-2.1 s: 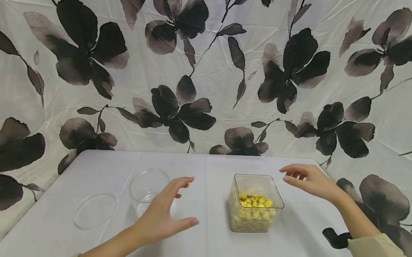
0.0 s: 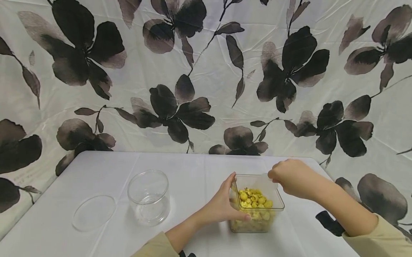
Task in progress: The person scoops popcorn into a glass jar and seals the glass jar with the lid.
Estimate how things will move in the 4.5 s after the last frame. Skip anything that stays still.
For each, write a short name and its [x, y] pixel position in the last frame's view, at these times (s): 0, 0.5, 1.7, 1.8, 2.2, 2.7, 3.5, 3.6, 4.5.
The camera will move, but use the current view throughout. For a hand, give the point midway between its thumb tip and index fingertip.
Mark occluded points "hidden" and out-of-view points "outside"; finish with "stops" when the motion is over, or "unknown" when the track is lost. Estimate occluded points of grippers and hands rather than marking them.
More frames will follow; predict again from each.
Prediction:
translucent plastic scoop: [264, 188] [263, 195] [260, 193] [261, 193] [261, 194] [261, 195] [260, 194] [260, 195] [257, 196]

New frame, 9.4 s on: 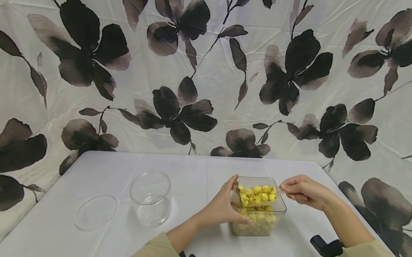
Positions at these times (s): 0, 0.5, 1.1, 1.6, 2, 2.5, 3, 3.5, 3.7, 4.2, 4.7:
translucent plastic scoop: [259, 196] [259, 198] [261, 196] [262, 194] [264, 191] [266, 187] [264, 184] [259, 179] [255, 177] [240, 174] [228, 174]
portion of yellow popcorn: [257, 194] [258, 197] [260, 194] [261, 191] [263, 189] [264, 186] [263, 182] [257, 177] [253, 175] [239, 172] [227, 172]
left hand: [239, 193] [239, 193] [239, 193] [238, 192] [237, 192] [236, 189] [228, 183] [212, 179] [205, 177] [171, 171] [146, 177]
right hand: [274, 189] [273, 191] [276, 191] [278, 189] [279, 188] [281, 185] [279, 181] [275, 176] [271, 174] [257, 170] [244, 170]

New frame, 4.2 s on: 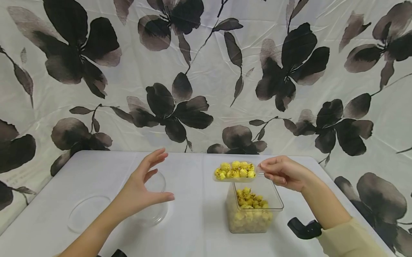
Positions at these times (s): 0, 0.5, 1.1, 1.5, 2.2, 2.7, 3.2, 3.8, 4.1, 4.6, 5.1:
translucent plastic scoop: [236, 173] [224, 173] [208, 173] [199, 173] [180, 173] [167, 178] [162, 181] [154, 182] [154, 182] [153, 182] [157, 177]
portion of yellow popcorn: [235, 171] [222, 171] [206, 171] [198, 171] [178, 172] [165, 176] [160, 179] [152, 180] [150, 189] [148, 197] [150, 210]
left hand: [165, 171] [140, 177] [135, 186] [137, 189] stops
right hand: [253, 169] [240, 168] [226, 166] [219, 166] [199, 165] [186, 168] [178, 170] [169, 168] [166, 168] [161, 169] [167, 165]

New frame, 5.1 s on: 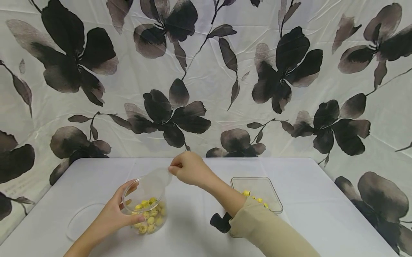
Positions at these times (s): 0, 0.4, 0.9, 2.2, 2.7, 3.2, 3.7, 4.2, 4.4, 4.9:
translucent plastic scoop: [155, 183] [161, 177] [170, 173] [202, 168] [214, 168] [227, 169] [236, 173] [248, 175] [251, 175] [256, 176]
left hand: [137, 194] [136, 195] [137, 195] [135, 195] [131, 191] [139, 174] [152, 173] [175, 178] [186, 181] [211, 189]
right hand: [165, 170] [176, 168] [186, 166] [220, 163] [230, 164] [244, 167] [251, 170] [262, 172] [266, 172] [271, 170]

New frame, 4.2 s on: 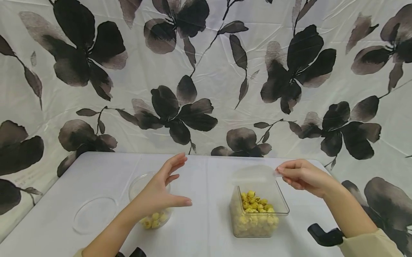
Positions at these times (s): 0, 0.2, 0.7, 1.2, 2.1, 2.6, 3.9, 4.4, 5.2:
translucent plastic scoop: [255, 175] [258, 175] [264, 176] [267, 180] [264, 190] [261, 196] [262, 198] stops
left hand: [182, 175] [193, 179] [217, 188] [232, 194] [239, 193] stops
right hand: [270, 173] [274, 173] [279, 171] [278, 170] [265, 183] [261, 186] [266, 188] stops

